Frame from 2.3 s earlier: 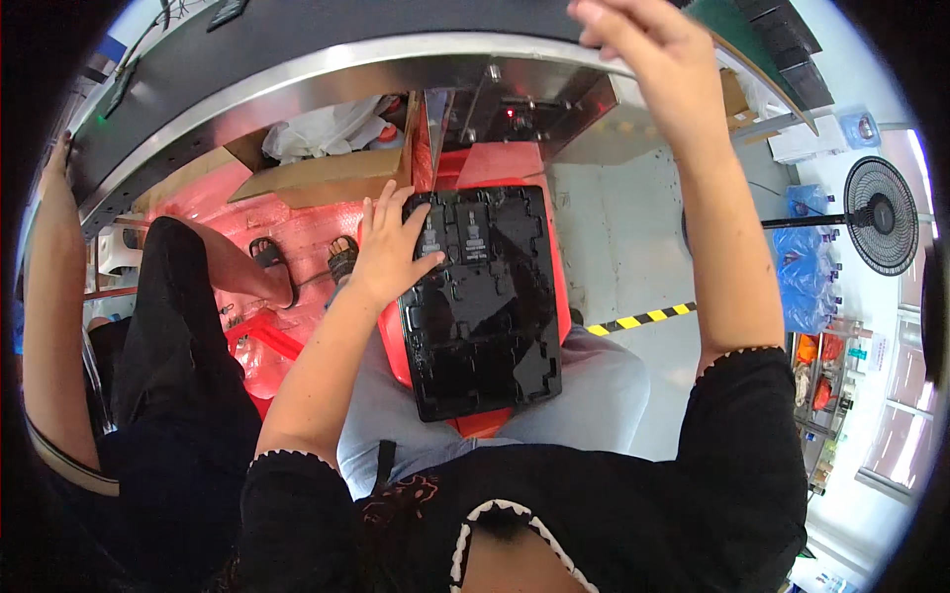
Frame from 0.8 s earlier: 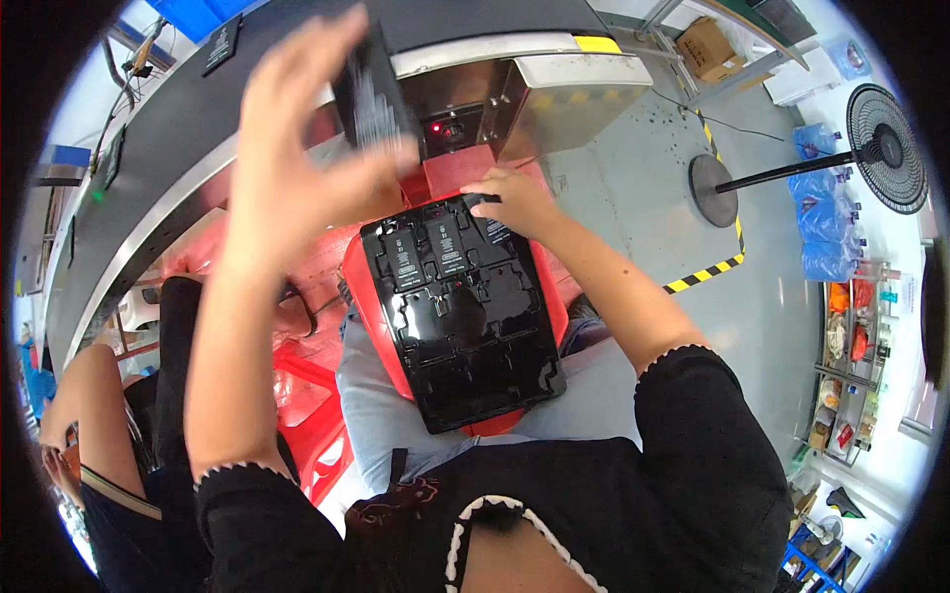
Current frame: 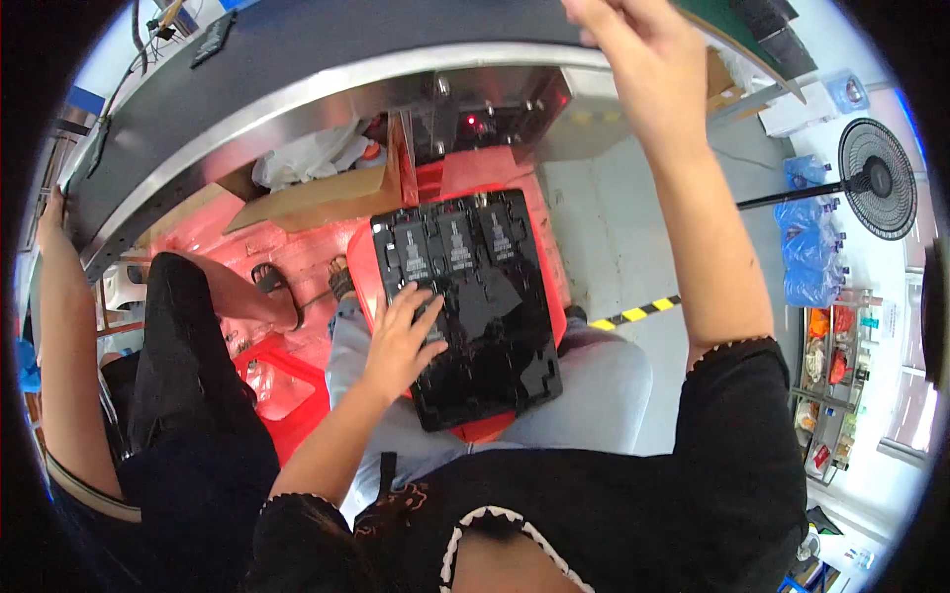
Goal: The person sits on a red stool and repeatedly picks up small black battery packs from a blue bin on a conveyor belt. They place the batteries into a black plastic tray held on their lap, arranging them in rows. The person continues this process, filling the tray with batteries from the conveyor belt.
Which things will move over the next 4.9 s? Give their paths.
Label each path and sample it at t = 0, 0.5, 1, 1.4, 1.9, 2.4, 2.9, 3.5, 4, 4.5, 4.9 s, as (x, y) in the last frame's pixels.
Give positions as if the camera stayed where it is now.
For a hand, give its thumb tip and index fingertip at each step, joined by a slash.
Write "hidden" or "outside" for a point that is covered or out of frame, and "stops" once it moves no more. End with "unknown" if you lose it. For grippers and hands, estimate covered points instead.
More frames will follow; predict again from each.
black battery pack: (101, 146) (101, 146) (529, 297) (520, 309) stops
black battery pack: (212, 39) (212, 39) (387, 201) (489, 301) (474, 310) stops
black battery pack: hidden (143, 82) (143, 82) (143, 82) (143, 82) outside outside outside (590, 251) (530, 374) (530, 374)
black battery pack: hidden hidden hidden (143, 103) (143, 103) (143, 103) (143, 103) outside (476, 359) (484, 382) (490, 382)
black battery pack: hidden hidden hidden hidden hidden (130, 106) (130, 106) (130, 106) (237, 22) outside outside
left hand: (440, 348)/(441, 300) (311, 30)/outside outside (488, 333)/(485, 252) (479, 336)/(481, 274) (486, 341)/(485, 291) (485, 335)/(489, 291) outside (483, 392)/(475, 316) (485, 404)/(482, 359) (492, 409)/(491, 367)
right hand: (553, 26)/outside outside (521, 297)/(508, 280) (507, 294)/(505, 273) (496, 238)/(495, 201) (501, 248)/(491, 212) outside outside (577, 262)/(580, 209) (624, 278)/(619, 246) outside

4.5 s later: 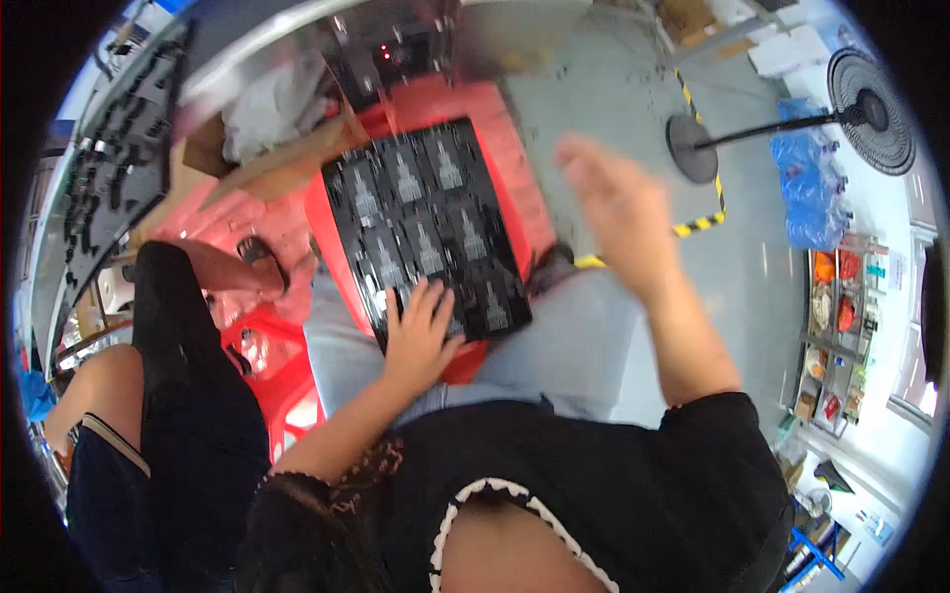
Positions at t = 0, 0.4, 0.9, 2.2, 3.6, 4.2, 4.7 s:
black plastic tray: (122, 156) (122, 156) (122, 156) (328, 196) (432, 246) stops
black battery pack: outside outside hidden (414, 318) hidden hidden hidden
black battery pack: hidden hidden hidden hidden (119, 83) (187, 18) hidden
black battery pack: hidden hidden hidden hidden outside outside (355, 23)
left hand: (459, 341)/(450, 293) (466, 346)/(461, 301) (415, 274)/(390, 234) (164, 249)/(188, 210) (355, 264)/(347, 259) (192, 28)/outside unknown
right hand: (570, 177)/(565, 148) outside outside (488, 304)/(476, 263) (501, 243)/(515, 238) outside (389, 1)/outside

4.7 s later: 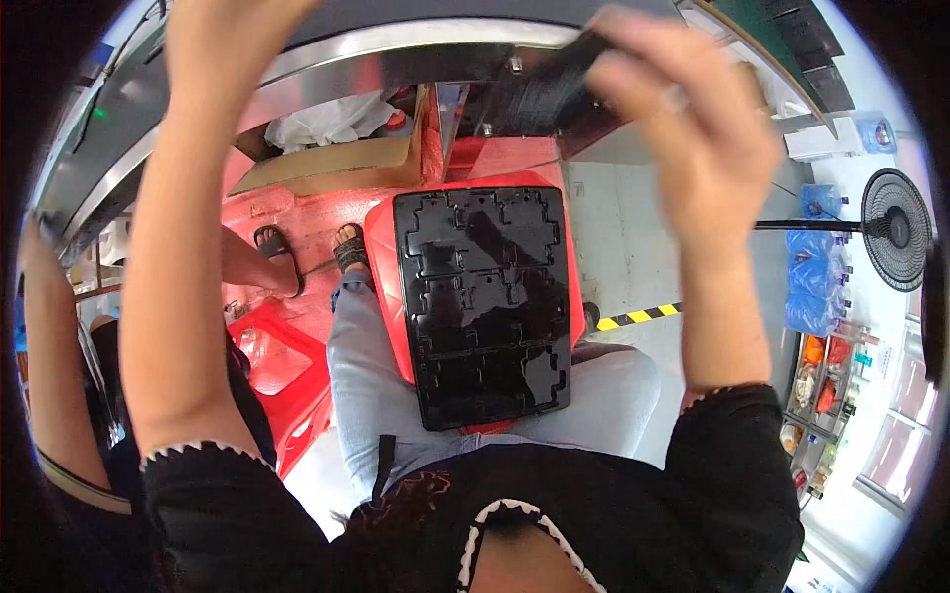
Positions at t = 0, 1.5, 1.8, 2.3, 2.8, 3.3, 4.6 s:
black battery pack: (542, 89) hidden (483, 237) stops
black battery pack: hidden outside (258, 66) (355, 210) (440, 323) (440, 316) (446, 324)
right hand: (586, 81)/(580, 43) outside outside (532, 203)/(527, 180) (520, 229)/(519, 201) (522, 241)/(525, 196) (543, 329)/(531, 263)

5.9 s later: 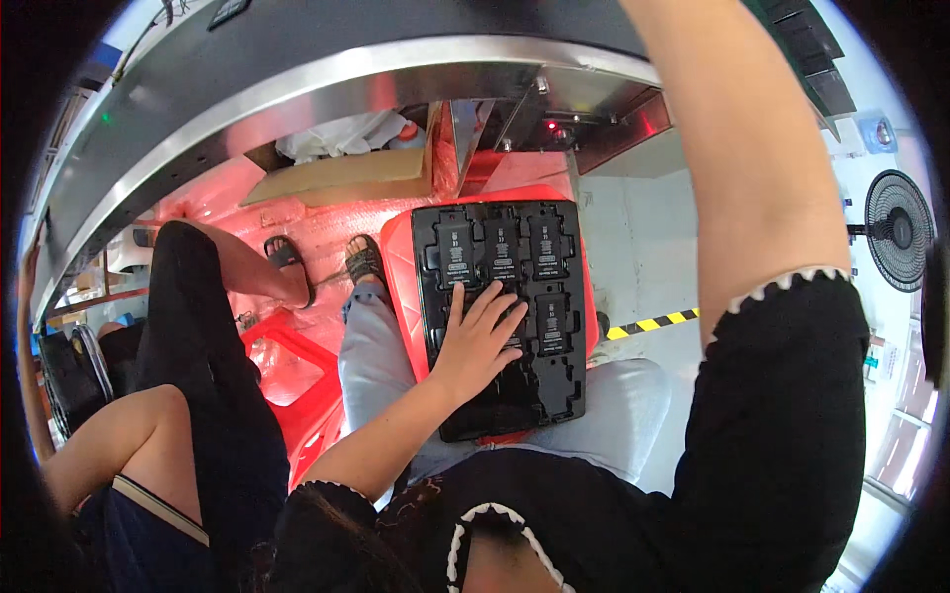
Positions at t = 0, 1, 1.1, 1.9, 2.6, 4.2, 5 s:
black battery pack: (229, 10) (483, 47) (535, 72) (506, 390) stops
right hand: outside (551, 374)/(546, 354) (552, 376)/(549, 361) (536, 403)/(547, 366) (548, 385)/(553, 356) (436, 9)/outside (516, 392)/(518, 365)

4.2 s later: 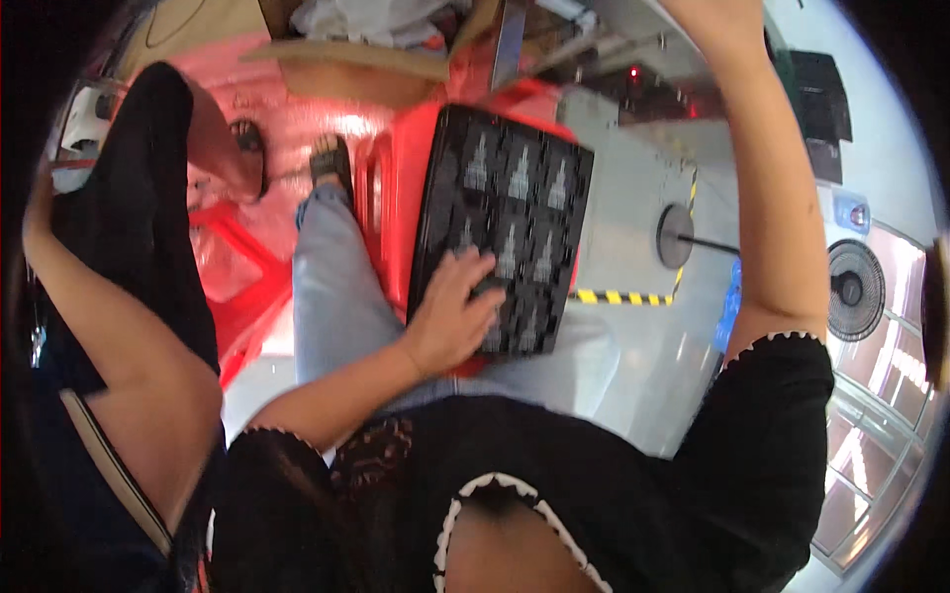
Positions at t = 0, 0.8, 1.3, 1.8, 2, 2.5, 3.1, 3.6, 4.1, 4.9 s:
black plastic tray: (502, 233) (502, 233) (484, 220) (488, 231) (468, 226) (543, 254) hidden hidden hidden hidden
black plastic tray: hidden hidden hidden hidden hidden (420, 245) (456, 211) (472, 235) (482, 222) (506, 225)
left hand: (484, 315)/(496, 293) (431, 299)/(401, 246) (395, 262)/(387, 236) outside/(342, 29) unknown

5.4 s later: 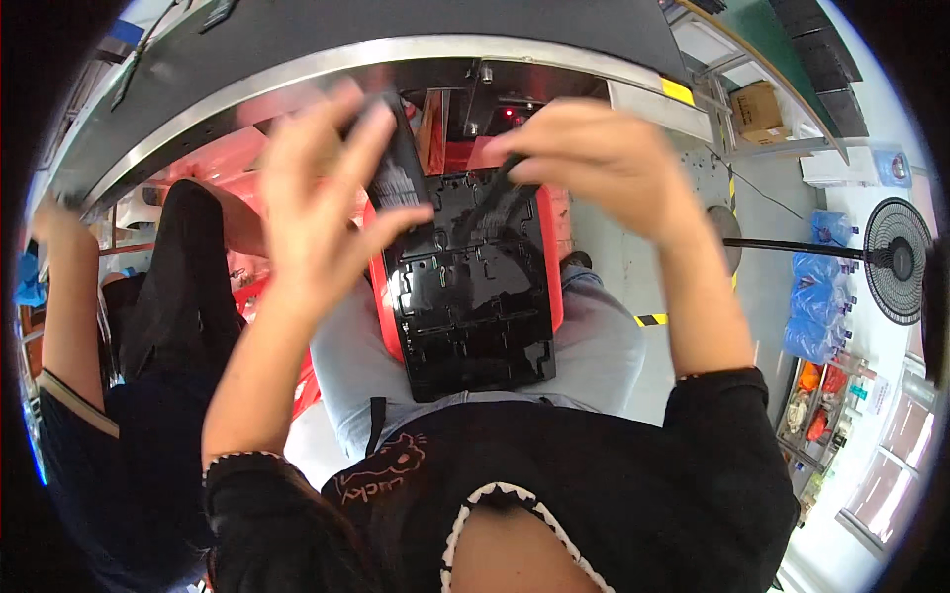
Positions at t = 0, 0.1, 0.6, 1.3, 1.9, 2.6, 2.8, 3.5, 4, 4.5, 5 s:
black battery pack: (393, 160) (411, 214) hidden hidden (423, 217) stops
black battery pack: (493, 200) (477, 217) (466, 211) stops
black battery pack: (218, 13) (218, 13) (218, 13) (218, 13) (518, 55) (511, 205) stops
black battery pack: (125, 82) (125, 82) (125, 82) (125, 82) (267, 188) (421, 294) (431, 290) stops
black battery pack: hidden hidden hidden (156, 56) (156, 56) hidden hidden outside (456, 226) (487, 288) (457, 286)
left hand: (415, 199)/(396, 100) (423, 244)/(417, 173) (441, 231)/(437, 193) (485, 263)/(485, 217) outside (433, 315)/(433, 248) (444, 314)/(441, 254) (452, 300)/(448, 258) (446, 288)/(438, 244) (480, 311)/(485, 277) (447, 248)/(463, 206)
right hand: (526, 167)/(504, 139) (480, 198)/(463, 182) (473, 259)/(475, 220) outside (565, 121)/outside (522, 225)/(501, 181) (505, 242)/(485, 189) outside (481, 188)/(474, 168) (488, 228)/(473, 197) outside

